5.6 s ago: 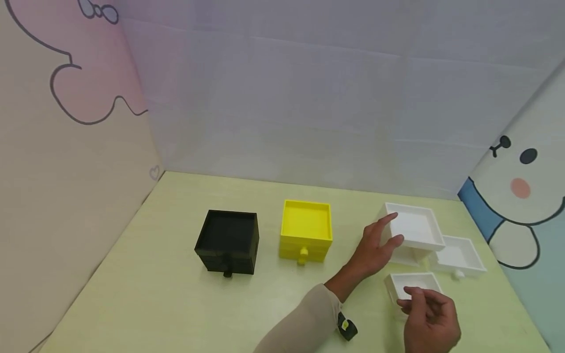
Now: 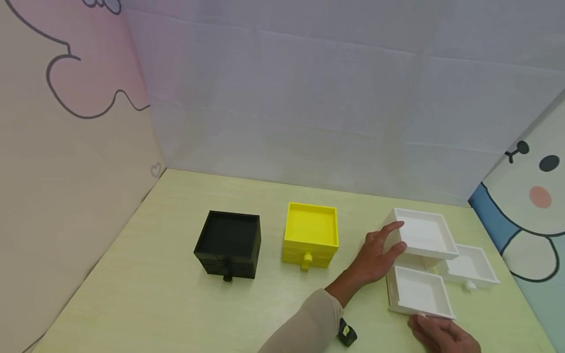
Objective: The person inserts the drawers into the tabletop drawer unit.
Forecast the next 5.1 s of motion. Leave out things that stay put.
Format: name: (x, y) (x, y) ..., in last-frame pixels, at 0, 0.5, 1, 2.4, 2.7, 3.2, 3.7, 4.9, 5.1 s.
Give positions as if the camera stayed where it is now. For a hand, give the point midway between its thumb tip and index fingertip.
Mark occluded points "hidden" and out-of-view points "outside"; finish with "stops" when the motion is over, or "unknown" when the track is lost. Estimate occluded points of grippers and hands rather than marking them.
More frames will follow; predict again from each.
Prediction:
white plastic drawer with knob: (420, 292) (416, 286) (416, 282) (416, 276) (415, 275) (415, 274) (414, 273) (414, 268) (414, 268)
right hand: (416, 315) (412, 311) (412, 308) (411, 300) (410, 297) (409, 296) (409, 294) (407, 284) (407, 283)

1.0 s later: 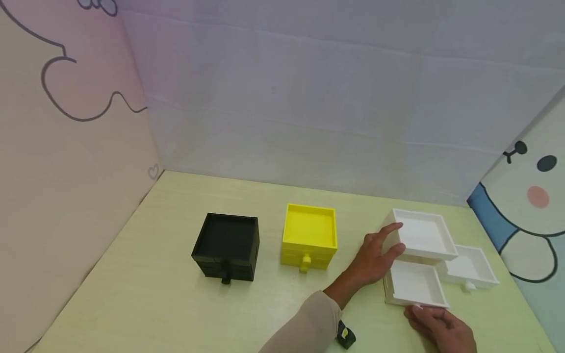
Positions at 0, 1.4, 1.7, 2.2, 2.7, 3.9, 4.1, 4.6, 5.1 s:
white plastic drawer with knob: (415, 283) (415, 277) (414, 276) (414, 275) (413, 274) (413, 269) stops
right hand: (412, 310) (410, 301) (409, 298) (409, 297) (409, 296) (407, 285) (406, 284) stops

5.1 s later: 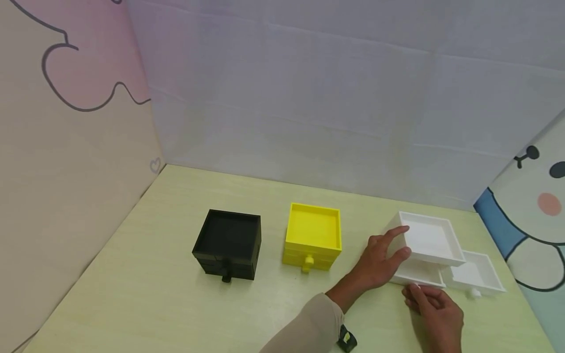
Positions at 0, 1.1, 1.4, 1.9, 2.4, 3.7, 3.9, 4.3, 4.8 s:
right hand: (410, 285) (409, 278) (410, 276) (411, 274) (411, 274) (437, 282) (442, 283) (457, 286) (486, 295)

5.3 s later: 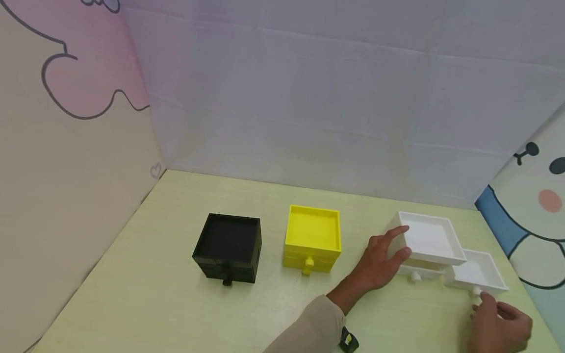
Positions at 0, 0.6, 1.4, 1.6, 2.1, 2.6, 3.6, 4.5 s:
white plastic drawer with knob: (477, 271) (477, 271) (477, 271) (476, 271) (476, 271) (473, 274) (476, 278) (487, 280)
right hand: (496, 299) (492, 296) (477, 289) (477, 289) (475, 292) (466, 289) (468, 292) (484, 300)

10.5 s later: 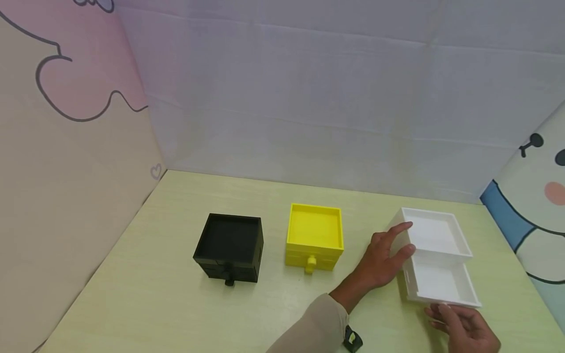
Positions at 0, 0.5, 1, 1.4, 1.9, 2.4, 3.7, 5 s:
right hand: (442, 303) (440, 303) (442, 301) (442, 300) (439, 299) (438, 293) stops

